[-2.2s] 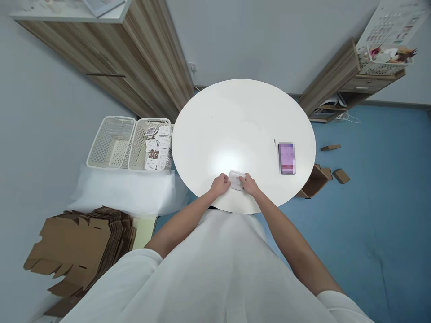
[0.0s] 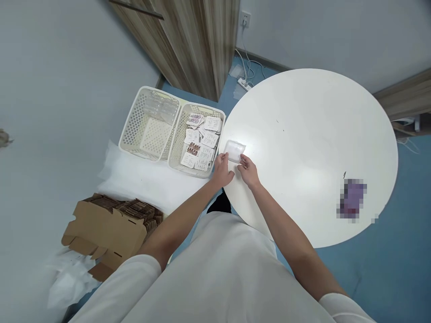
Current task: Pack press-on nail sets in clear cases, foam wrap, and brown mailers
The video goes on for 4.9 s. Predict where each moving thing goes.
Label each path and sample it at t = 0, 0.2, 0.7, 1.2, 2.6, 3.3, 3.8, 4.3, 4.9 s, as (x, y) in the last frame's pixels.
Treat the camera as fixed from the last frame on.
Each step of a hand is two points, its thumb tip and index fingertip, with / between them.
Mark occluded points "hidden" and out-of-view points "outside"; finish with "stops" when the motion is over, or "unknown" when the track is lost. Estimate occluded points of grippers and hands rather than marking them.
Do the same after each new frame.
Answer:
brown cardboard mailer: (104, 233) (104, 233) (104, 233) (104, 233) (112, 236) (97, 246) (103, 249) (114, 242) (184, 213)
left hand: (231, 172)/(230, 153) (231, 172)/(229, 154) (232, 187)/(231, 175) (228, 231)/(224, 218) (137, 260)/(131, 251) (112, 273)/(124, 262) (124, 277)/(135, 263) (117, 281)/(94, 277) (153, 241)/(152, 227)
right hand: (239, 166)/(241, 154) (239, 165)/(242, 154) (254, 189)/(254, 179) (245, 219)/(242, 211) (136, 218)/(135, 213) (137, 241)/(137, 233) (123, 245)/(125, 225) (139, 231)/(141, 218) (232, 232)/(235, 213)

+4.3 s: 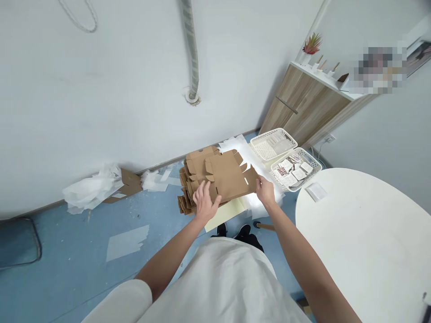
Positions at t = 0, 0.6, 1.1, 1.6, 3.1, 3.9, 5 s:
brown cardboard mailer: (229, 177) (297, 190) (366, 251) (361, 260) (360, 257) (358, 255) (355, 252)
left hand: (219, 197)/(210, 183) (261, 192)/(261, 185) (326, 229)/(326, 220) (331, 239)/(329, 228) (328, 257)/(350, 246) (330, 259)/(352, 247) (337, 250)/(329, 240)
right hand: (258, 180)/(255, 176) (335, 220)/(336, 213) (405, 303)/(400, 297) (385, 309)/(388, 298) (384, 276)/(380, 266) (348, 285)/(366, 264) (341, 280)/(360, 261)

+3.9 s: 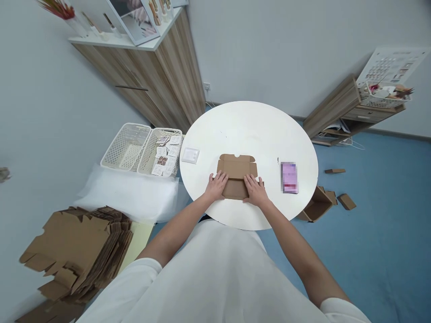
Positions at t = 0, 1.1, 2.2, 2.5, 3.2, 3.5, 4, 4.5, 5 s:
left hand: (224, 198)/(230, 176) (221, 189)/(218, 185) (223, 210)/(219, 181) (223, 208)/(222, 180) (228, 208)/(225, 181) (230, 209)/(226, 182) (227, 207)/(220, 189) (232, 199)/(226, 183) (214, 186)/(209, 176)

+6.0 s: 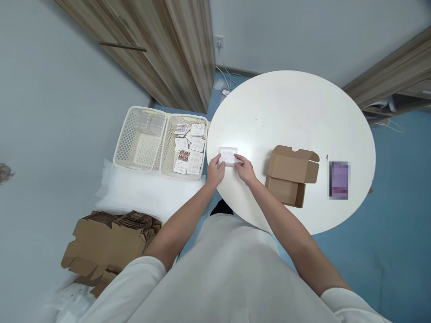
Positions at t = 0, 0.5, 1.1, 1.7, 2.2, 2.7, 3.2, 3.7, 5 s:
foam-wrapped nail case: (228, 156) (289, 188) (297, 200) (302, 200) (302, 200) (302, 200) (302, 200) hidden hidden
brown cardboard mailer: (291, 176) (291, 176) (291, 176) (291, 176) (288, 173) (289, 172) (288, 180) (285, 187) (290, 192)
left hand: (224, 162)/(221, 154) (275, 195)/(274, 183) (290, 206)/(284, 199) (275, 179)/(264, 171) (264, 170)/(264, 168) (266, 166)/(271, 168) (262, 175)/(267, 174) (272, 186)/(262, 179) (280, 198)/(273, 189)
right hand: (237, 164)/(235, 155) (290, 193)/(288, 183) (292, 201)/(288, 192) (314, 190)/(313, 180) (315, 178)/(303, 173) (313, 176)/(305, 166) (315, 189)/(306, 177) (313, 187)/(302, 184) (318, 194)/(310, 184)

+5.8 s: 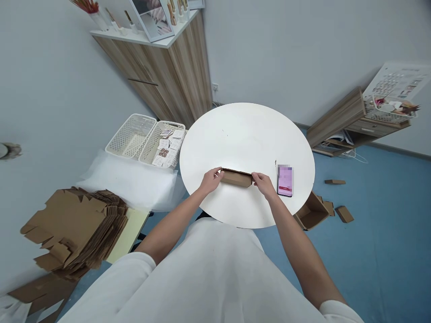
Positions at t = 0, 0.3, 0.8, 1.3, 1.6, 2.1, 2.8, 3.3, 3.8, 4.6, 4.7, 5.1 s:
brown cardboard mailer: (236, 178) (236, 178) (237, 179) (237, 181) (235, 189) (231, 198) (230, 202) (263, 212) (345, 226) hidden hidden hidden
left hand: (223, 173)/(223, 170) (222, 169)/(222, 176) (223, 169)/(221, 176) (223, 180)/(222, 175) (222, 188)/(221, 185) (219, 200)/(216, 189) (219, 199)/(219, 189) (253, 209)/(251, 196) (335, 223)/(332, 212) (275, 190)/(270, 184) (273, 192)/(270, 186) (255, 193)/(252, 188)
right hand: (254, 173)/(250, 177) (254, 174)/(250, 176) (254, 177)/(252, 174) (252, 186)/(252, 178) (251, 195)/(251, 187) (242, 203)/(248, 198) (242, 207)/(247, 201) (276, 221)/(278, 212) unknown

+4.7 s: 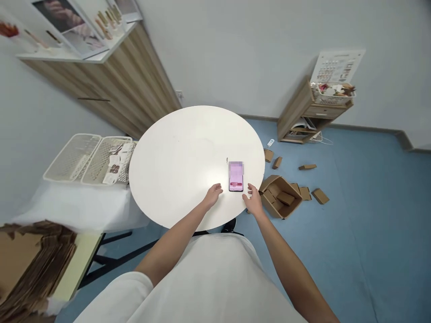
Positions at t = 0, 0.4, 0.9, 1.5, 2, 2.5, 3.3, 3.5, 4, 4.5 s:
white press-on nail card: hidden hidden hidden hidden hidden hidden hidden hidden (103, 171) (140, 193)
left hand: (221, 190)/(221, 185) (203, 195)/(204, 190) (148, 203)/(151, 197) (109, 209)/(112, 204) (99, 182)/(101, 176) (111, 178)/(114, 172) (103, 178)/(108, 174) (100, 175)/(106, 174) (98, 169)/(103, 169) (132, 195)/(143, 190)
right hand: (244, 196)/(248, 185) (229, 192)/(228, 184) (163, 197)/(162, 187) (138, 203)/(139, 196) (107, 181)/(109, 177) (114, 175)/(114, 168) (116, 176)/(111, 167) (115, 178)/(108, 168) (102, 172)/(109, 171) (141, 199)/(144, 198)

